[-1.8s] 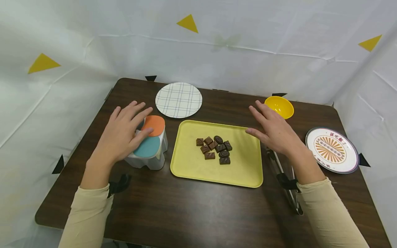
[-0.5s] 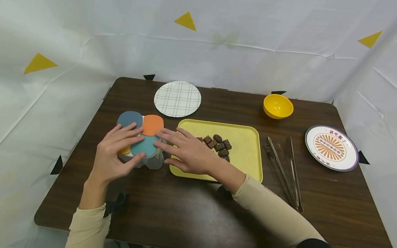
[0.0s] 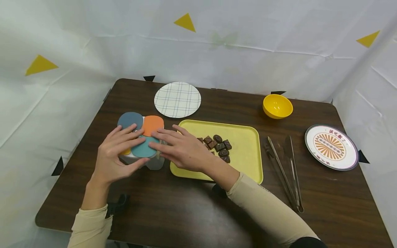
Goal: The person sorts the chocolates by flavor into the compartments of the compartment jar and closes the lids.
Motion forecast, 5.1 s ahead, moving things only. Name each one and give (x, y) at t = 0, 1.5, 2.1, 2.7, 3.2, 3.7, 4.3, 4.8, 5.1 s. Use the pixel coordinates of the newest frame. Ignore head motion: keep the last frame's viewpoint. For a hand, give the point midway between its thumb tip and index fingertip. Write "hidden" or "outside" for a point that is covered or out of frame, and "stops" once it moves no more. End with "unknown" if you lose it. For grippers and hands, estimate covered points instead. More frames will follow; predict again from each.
teal jar lid: (145, 147) (144, 147) (144, 146) (143, 142) (144, 135) stops
left hand: (149, 148) (149, 147) (151, 145) (153, 140) (149, 134) stops
right hand: (159, 150) (160, 145) (159, 143) (160, 137) (163, 134) (179, 137) (259, 135) (284, 153) (282, 155)

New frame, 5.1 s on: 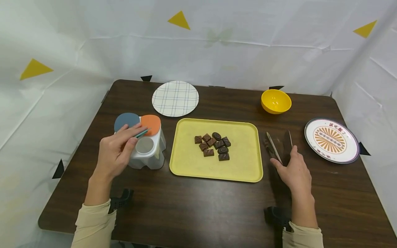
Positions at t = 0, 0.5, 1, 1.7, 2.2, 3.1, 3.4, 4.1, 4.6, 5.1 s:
metal tongs: (285, 162) (284, 161) (286, 159) (264, 155) (258, 164) (255, 162) (255, 161) (256, 161) (252, 161) (251, 160)
right hand: (281, 151) (282, 151) (283, 150) (258, 152) (247, 161) (243, 159) (244, 158) (243, 158) (239, 159) (239, 157)

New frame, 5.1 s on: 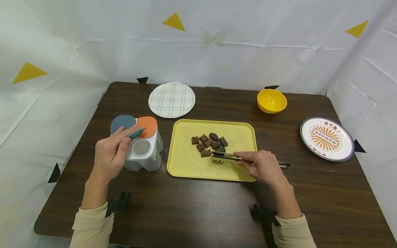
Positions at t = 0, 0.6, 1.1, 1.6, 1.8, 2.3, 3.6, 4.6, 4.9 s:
metal tongs: (248, 159) (226, 147) (188, 138) (176, 136) (175, 136) (175, 141) (248, 140) (254, 146) (254, 145)
dark rectangular chocolate: (218, 155) (193, 147) (155, 145) (145, 144) (144, 145) hidden hidden hidden hidden
right hand: (236, 157) (216, 148) (182, 141) (170, 140) (168, 141) (170, 144) (244, 140) (249, 146) (249, 146)

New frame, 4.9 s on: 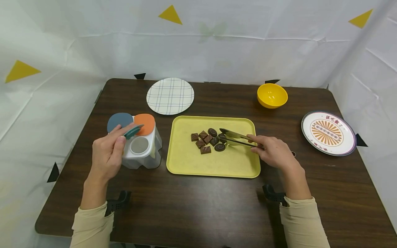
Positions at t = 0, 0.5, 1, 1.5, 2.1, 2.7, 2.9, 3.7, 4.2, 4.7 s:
metal tongs: (254, 142) (255, 141) (253, 140) (253, 141) (243, 134) (214, 132) (202, 134) (177, 137) stops
dark rectangular chocolate: (223, 138) (223, 137) (223, 135) (224, 134) (209, 127) (177, 131) (163, 137) (139, 145) (142, 147) hidden
right hand: (249, 142) (250, 141) (248, 140) (248, 140) (238, 134) (213, 133) (202, 134) (178, 138) stops

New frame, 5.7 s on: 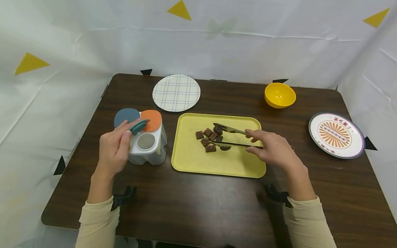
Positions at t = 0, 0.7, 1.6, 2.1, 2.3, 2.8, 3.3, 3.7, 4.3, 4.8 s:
metal tongs: (252, 139) (251, 140) (251, 141) (250, 137) (248, 136) (231, 133) (202, 135) (187, 138) (183, 137) (183, 138)
dark rectangular chocolate: (219, 139) (219, 138) (219, 136) (218, 130) (215, 128) (194, 129) (164, 137) (149, 140) (146, 140) hidden
right hand: (245, 140) (245, 142) (245, 142) (245, 138) (244, 136) (229, 135) (203, 138) (190, 139) (186, 139) (186, 139)

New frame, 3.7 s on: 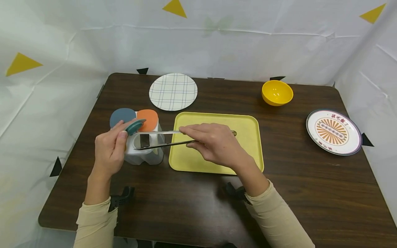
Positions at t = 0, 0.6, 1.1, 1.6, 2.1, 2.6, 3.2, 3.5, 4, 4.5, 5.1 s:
metal tongs: (183, 137) (180, 137) (180, 137) (186, 139) (226, 141) (268, 143) (294, 153) (298, 157) (299, 160) stops
right hand: (186, 139) (182, 138) (183, 138) (188, 140) (223, 140) (263, 142) (288, 150) (293, 151) (293, 152) stops

